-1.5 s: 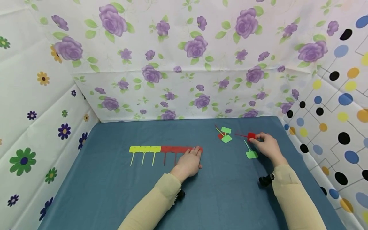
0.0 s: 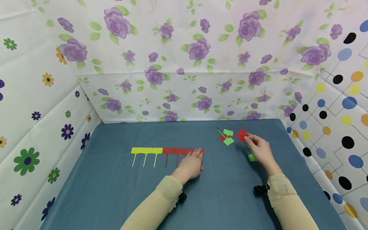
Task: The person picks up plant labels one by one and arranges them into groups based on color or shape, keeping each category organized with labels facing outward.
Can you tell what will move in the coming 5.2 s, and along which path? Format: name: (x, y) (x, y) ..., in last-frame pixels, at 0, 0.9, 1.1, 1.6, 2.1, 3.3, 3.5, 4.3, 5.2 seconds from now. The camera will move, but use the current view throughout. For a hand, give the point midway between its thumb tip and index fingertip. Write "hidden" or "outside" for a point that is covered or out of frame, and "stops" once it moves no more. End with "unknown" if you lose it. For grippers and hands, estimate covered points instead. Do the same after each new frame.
red plant label: (242, 135) (236, 138) (231, 141) (224, 149) (215, 153) (209, 152) stops
right hand: (241, 138) (237, 138) (233, 140) (225, 144) (216, 148) (211, 148) (211, 148) (212, 147) (215, 145)

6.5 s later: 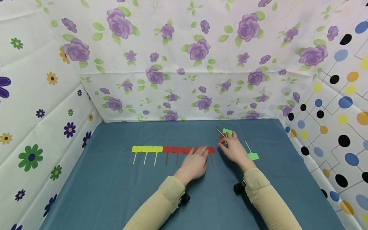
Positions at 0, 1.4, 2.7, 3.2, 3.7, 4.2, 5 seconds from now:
right hand: (216, 144) (222, 145) (218, 133) (217, 133) (222, 134) (224, 132) (222, 136)

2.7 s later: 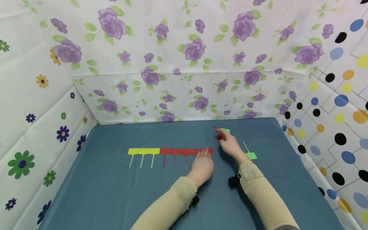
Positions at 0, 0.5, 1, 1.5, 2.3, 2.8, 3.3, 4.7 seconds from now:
red plant label: (219, 137) (219, 137) (221, 137) (220, 137) (219, 137) (219, 136) (219, 135) (229, 131)
right hand: (215, 133) (214, 133) (220, 135) (221, 132) (219, 136) (221, 132) (219, 137) (228, 131)

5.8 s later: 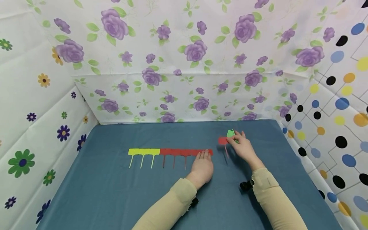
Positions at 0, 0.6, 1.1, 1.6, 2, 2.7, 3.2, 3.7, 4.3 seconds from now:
red plant label: (223, 142) (220, 151) stops
right hand: (224, 140) (221, 148) (219, 149) (219, 150) (220, 150) (222, 150) (222, 151) (223, 147) (235, 145)

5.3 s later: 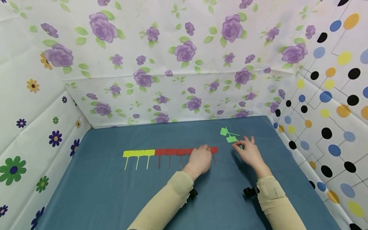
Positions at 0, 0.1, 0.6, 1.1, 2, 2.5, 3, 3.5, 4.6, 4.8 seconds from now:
left hand: (207, 153) (209, 153) (215, 153) (214, 152) (214, 155) (214, 155) unknown
right hand: (230, 144) (231, 145) (236, 148) (237, 150) (240, 148) (240, 149) (238, 152) stops

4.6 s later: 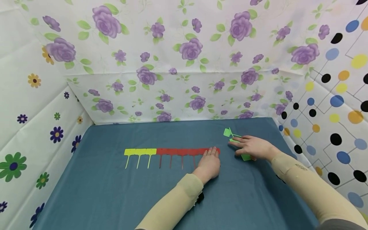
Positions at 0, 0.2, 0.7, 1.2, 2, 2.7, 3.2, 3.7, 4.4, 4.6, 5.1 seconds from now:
green plant label: (246, 157) (245, 156) (246, 157) (247, 155) (241, 149) (235, 143) (230, 146) (227, 149) stops
right hand: (240, 153) (240, 154) (241, 155) (242, 155) (242, 148) (236, 142) (231, 144) (229, 147) (226, 149) stops

